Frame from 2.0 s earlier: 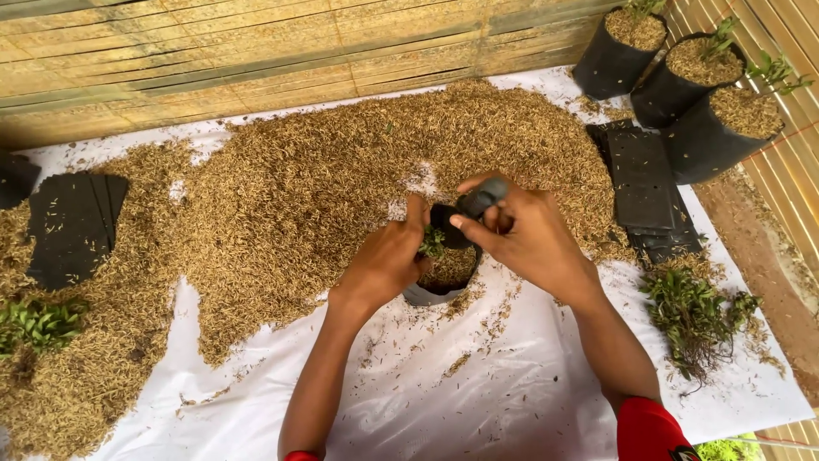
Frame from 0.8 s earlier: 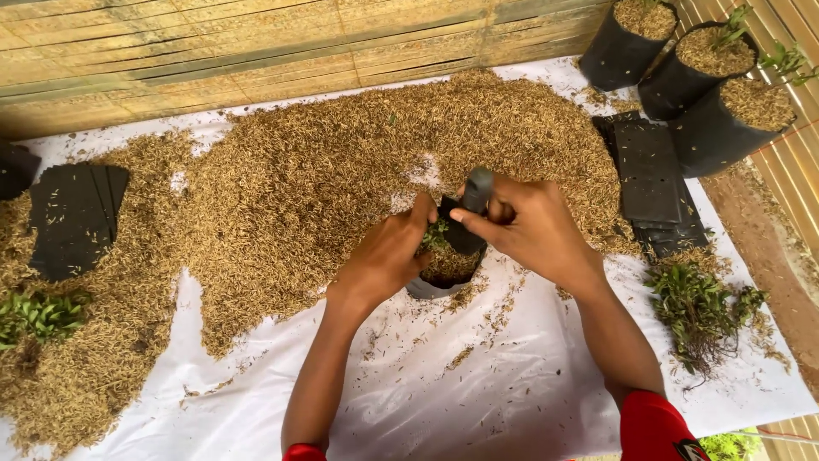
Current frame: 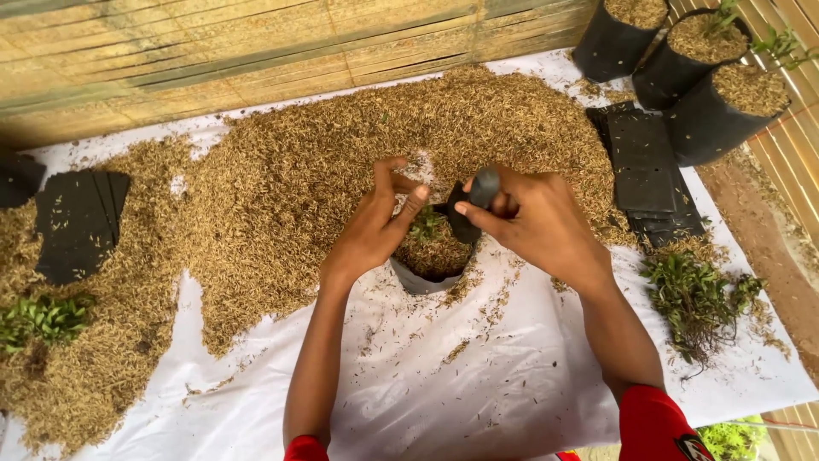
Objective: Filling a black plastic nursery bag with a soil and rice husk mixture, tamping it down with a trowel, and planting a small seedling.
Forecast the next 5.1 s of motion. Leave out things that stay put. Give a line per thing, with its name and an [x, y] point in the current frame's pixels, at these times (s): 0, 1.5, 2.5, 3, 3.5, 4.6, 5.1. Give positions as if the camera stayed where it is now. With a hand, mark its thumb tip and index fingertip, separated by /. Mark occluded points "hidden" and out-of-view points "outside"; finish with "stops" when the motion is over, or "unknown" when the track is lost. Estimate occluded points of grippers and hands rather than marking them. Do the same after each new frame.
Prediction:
black hand trowel: [472, 205] [533, 229] [441, 194] [391, 201] [424, 186] [457, 186] [454, 187]
black nursery bag with seedling: [433, 254] [389, 261] [393, 267] [391, 266] [399, 259] stops
left hand: [430, 192]/[409, 167] [349, 272]/[340, 290] [352, 287]/[353, 254] [381, 316]/[353, 254] [403, 309]/[355, 242] stops
right hand: [469, 208]/[478, 194] [573, 204]/[570, 207] [453, 172]/[456, 176] [396, 192]/[393, 186] [456, 165]/[447, 159] [491, 157]/[479, 155] [486, 161]/[473, 158]

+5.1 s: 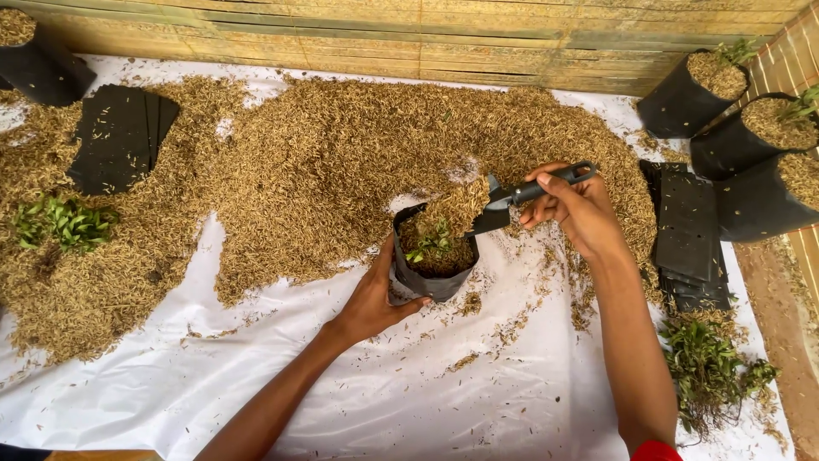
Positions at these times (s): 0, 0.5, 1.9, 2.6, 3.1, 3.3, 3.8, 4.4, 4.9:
black hand trowel: [504, 197] [525, 202] [439, 179] [408, 172] [425, 191] [464, 196] [544, 218] [541, 277] [566, 224]
left hand: [428, 298]/[397, 231] [425, 300]/[396, 231] [406, 206]/[425, 209] [405, 205]/[417, 204] [409, 202]/[425, 202] [401, 211]/[414, 212] [410, 206]/[424, 202] [413, 212]/[448, 211] [424, 210]/[443, 206]
right hand: [543, 178]/[530, 172] [559, 168]/[551, 176] [411, 153]/[425, 185] [378, 163]/[392, 185] [397, 155]/[413, 187] [451, 145]/[459, 185] [595, 209]/[584, 199] [581, 291]/[566, 280] [595, 240]/[590, 225]

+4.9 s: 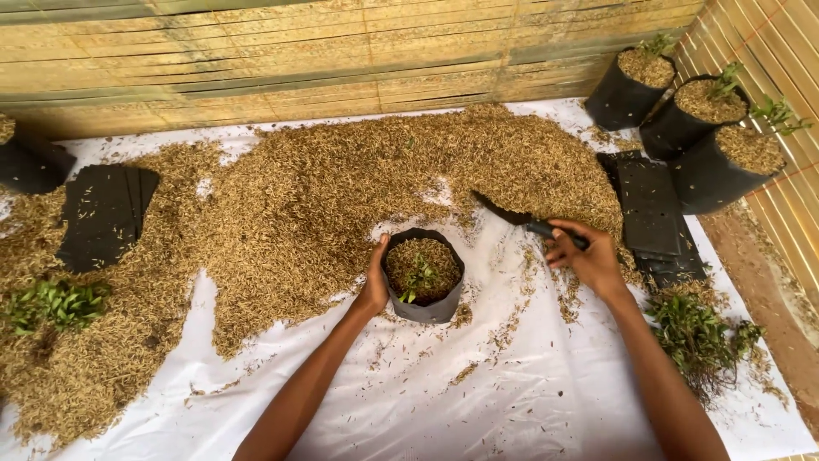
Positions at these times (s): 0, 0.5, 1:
black hand trowel: [527, 223] [528, 236] [530, 258]
left hand: [390, 234]/[409, 226] [377, 241]/[396, 233] [398, 294]/[421, 268]
right hand: [556, 233]/[549, 219] [575, 243]/[572, 229] [589, 262]/[585, 242]

